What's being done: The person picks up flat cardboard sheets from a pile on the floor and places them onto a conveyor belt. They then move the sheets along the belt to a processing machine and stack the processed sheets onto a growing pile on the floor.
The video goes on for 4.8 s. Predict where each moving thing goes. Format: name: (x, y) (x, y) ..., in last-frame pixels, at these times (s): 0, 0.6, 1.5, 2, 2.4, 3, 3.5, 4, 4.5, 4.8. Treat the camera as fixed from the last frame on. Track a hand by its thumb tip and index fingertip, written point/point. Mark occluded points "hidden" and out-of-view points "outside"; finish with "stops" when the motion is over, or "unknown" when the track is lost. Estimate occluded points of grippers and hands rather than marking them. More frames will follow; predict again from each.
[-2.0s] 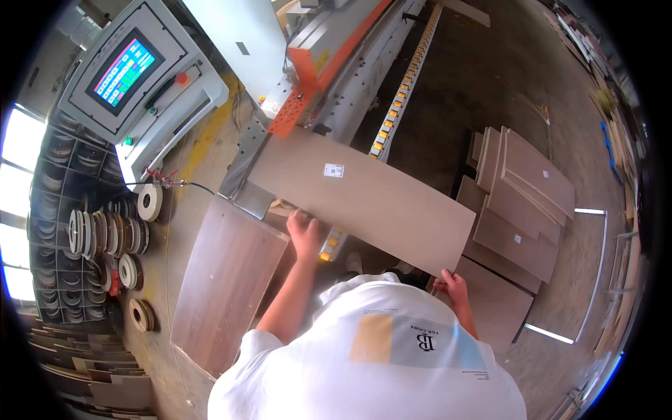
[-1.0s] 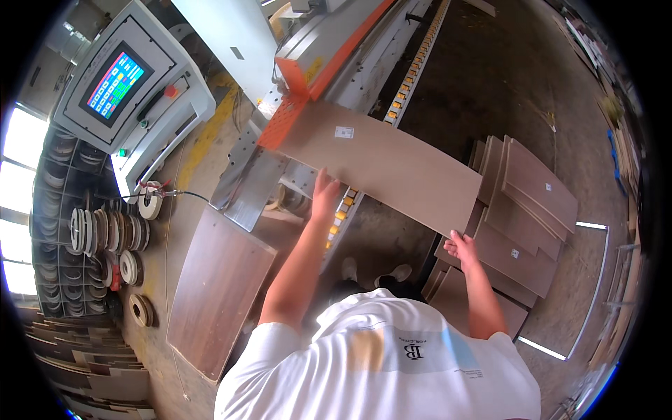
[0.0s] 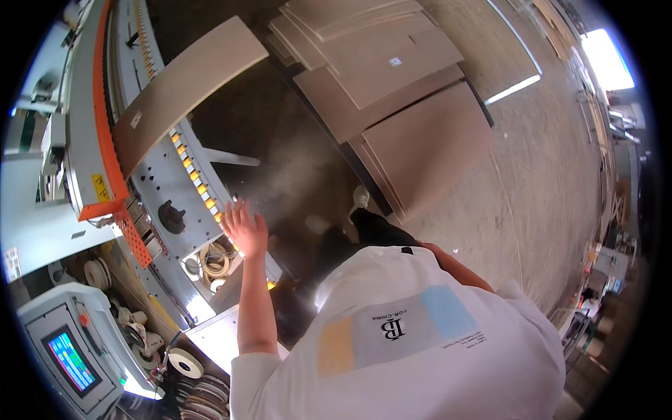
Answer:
wide brown board: (425, 147) (425, 147) (445, 146) (417, 174) (398, 190) (345, 220) (253, 249) (234, 249) (213, 200) (206, 166)
left hand: (258, 214)/(250, 203) (371, 227)/(373, 227) (386, 195)/(380, 198) (336, 238)/(334, 240) (303, 257)/(308, 259) (240, 286)/(249, 293) (234, 296)/(216, 294) (250, 299)/(231, 300) (226, 266)/(206, 267) (220, 253)/(200, 250)
right hand: (417, 241)/(410, 249) (432, 276)/(429, 278) (437, 291)/(433, 293) (423, 226)/(420, 229) (418, 197)/(412, 199) (446, 181)/(437, 179) (395, 204)/(388, 204) (375, 205)/(375, 205) (350, 163)/(354, 163) (332, 138)/(338, 140)

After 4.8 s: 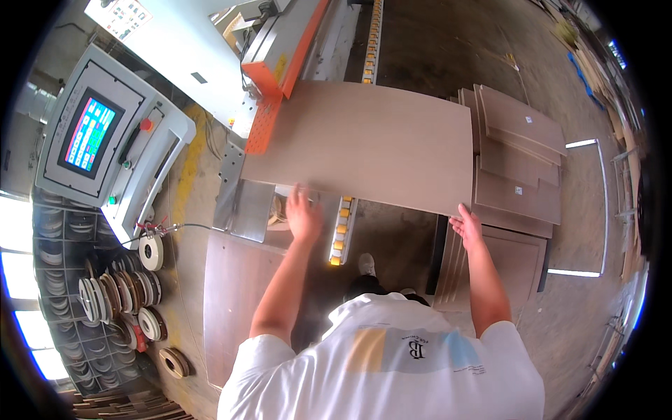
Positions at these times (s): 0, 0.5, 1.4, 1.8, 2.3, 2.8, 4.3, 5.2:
wide brown board: (362, 142) (439, 64) (439, 64) (439, 64) (439, 64) (439, 64) (439, 64) hidden
wide brown board: (504, 268) (504, 268) (471, 274) (476, 278) (480, 264) (458, 261) (337, 204) (345, 204)
left hand: (318, 205)/(308, 188) (351, 230)/(351, 211) (361, 305)/(358, 300) (384, 307)/(381, 303) (449, 294)/(446, 289) (449, 289)/(449, 280) (242, 253)/(235, 247) (165, 228)/(163, 232)
right hand: (461, 206)/(460, 211) (432, 279)/(430, 285) (452, 295)/(444, 305) (457, 308)/(444, 308) (457, 303)/(444, 300) (472, 304)/(466, 307) (422, 244)/(420, 233) (432, 249)/(428, 248)

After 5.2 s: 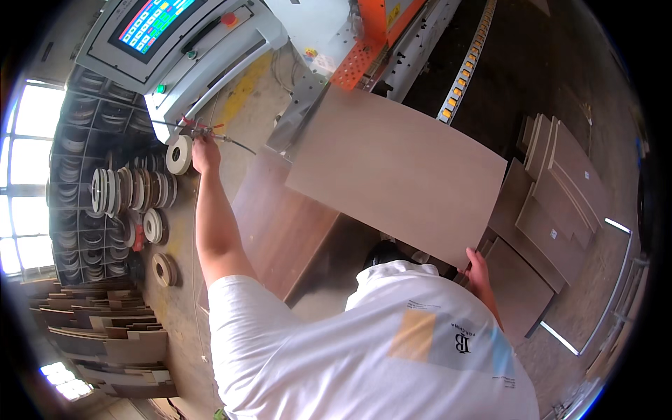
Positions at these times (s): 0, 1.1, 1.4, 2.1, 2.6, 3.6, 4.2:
wide brown board: (397, 170) (399, 171) (401, 170) (398, 164) (393, 167) (391, 164) (414, 127)
metal spray gun with long nozzle and hose: (201, 132) (248, 158) (290, 184) (339, 250) (288, 279) (333, 261) (342, 262)
left hand: (210, 132)/(206, 136) (252, 167)/(242, 161) (294, 198)/(285, 197) (335, 266)/(326, 259) (297, 294)/(286, 292) (339, 279)/(336, 275) (347, 275)/(345, 271)
right hand: (470, 250)/(465, 247) (469, 249)/(462, 250) (471, 247)/(460, 248) (475, 245)/(461, 247) (476, 234)/(462, 239) (453, 229)/(447, 226) (473, 191)/(464, 191)

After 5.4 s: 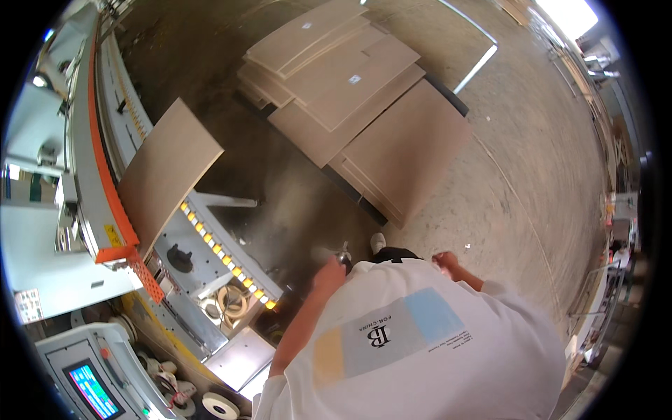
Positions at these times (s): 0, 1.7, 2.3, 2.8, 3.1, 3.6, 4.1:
metal spray gun with long nozzle and hose: (343, 256) (268, 318) (190, 408) (182, 412) (184, 396) stops
left hand: (342, 266)/(333, 262) (280, 330)/(271, 331) (190, 404)/(187, 405) (182, 404)/(183, 402) (197, 349)/(193, 348) (365, 281)/(360, 277) (367, 298)/(364, 298)
right hand: (430, 259)/(431, 261) (406, 228)/(406, 228) (382, 224)/(381, 222) (391, 233)/(389, 227) (395, 232)/(396, 233) (410, 224)/(410, 227) (413, 190)/(417, 200)

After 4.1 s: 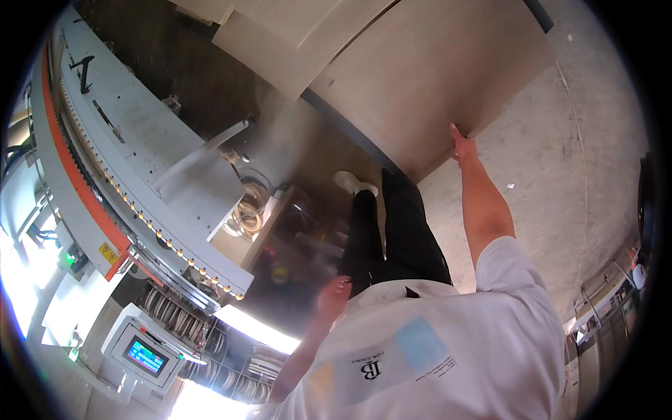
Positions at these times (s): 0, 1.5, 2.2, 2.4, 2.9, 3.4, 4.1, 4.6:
wide brown board: (430, 84) (391, 201) (312, 236) (275, 230) (228, 235) (213, 243) (193, 204) (168, 164)
left hand: (349, 286)/(348, 280) (323, 254)/(329, 246) (281, 288)/(288, 278) (273, 304)/(277, 293) (262, 302)/(261, 293) (254, 303)/(250, 294) (220, 293)/(216, 279) (236, 275)/(234, 261)
right hand: (451, 127)/(457, 137) (456, 190)/(461, 184) (503, 149)/(508, 156) (483, 133)/(477, 136) (351, 181)/(356, 154) (274, 231)/(285, 210) (232, 184)/(251, 156) (220, 163)/(229, 154)

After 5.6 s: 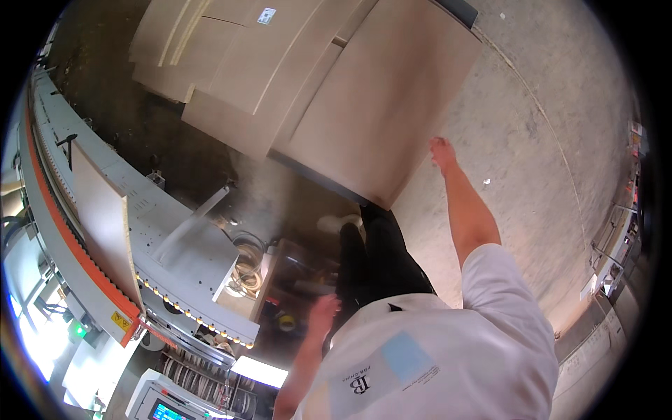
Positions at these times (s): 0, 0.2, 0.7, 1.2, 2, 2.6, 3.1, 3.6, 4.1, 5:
wide brown board: (383, 105) (381, 98) (379, 106) (391, 140) (337, 308) (244, 309) (229, 315) (205, 327) (185, 300) (133, 245)
left hand: (335, 303)/(336, 297) (347, 302)/(347, 296) (348, 303)/(350, 297) (380, 278)/(382, 270) (373, 245)/(374, 239) (298, 327)/(290, 314) (271, 327)/(269, 319) (269, 341)/(258, 335) (244, 337)/(233, 326) (318, 310)/(318, 301)
right hand: (425, 151)/(431, 141) (435, 118)/(447, 117) (450, 102)/(449, 107) (453, 150)/(454, 149) (441, 244)/(439, 254) (431, 154)/(432, 155) (328, 210)/(329, 203) (260, 268)/(258, 248) (224, 235)/(231, 210) (337, 285)/(346, 271)

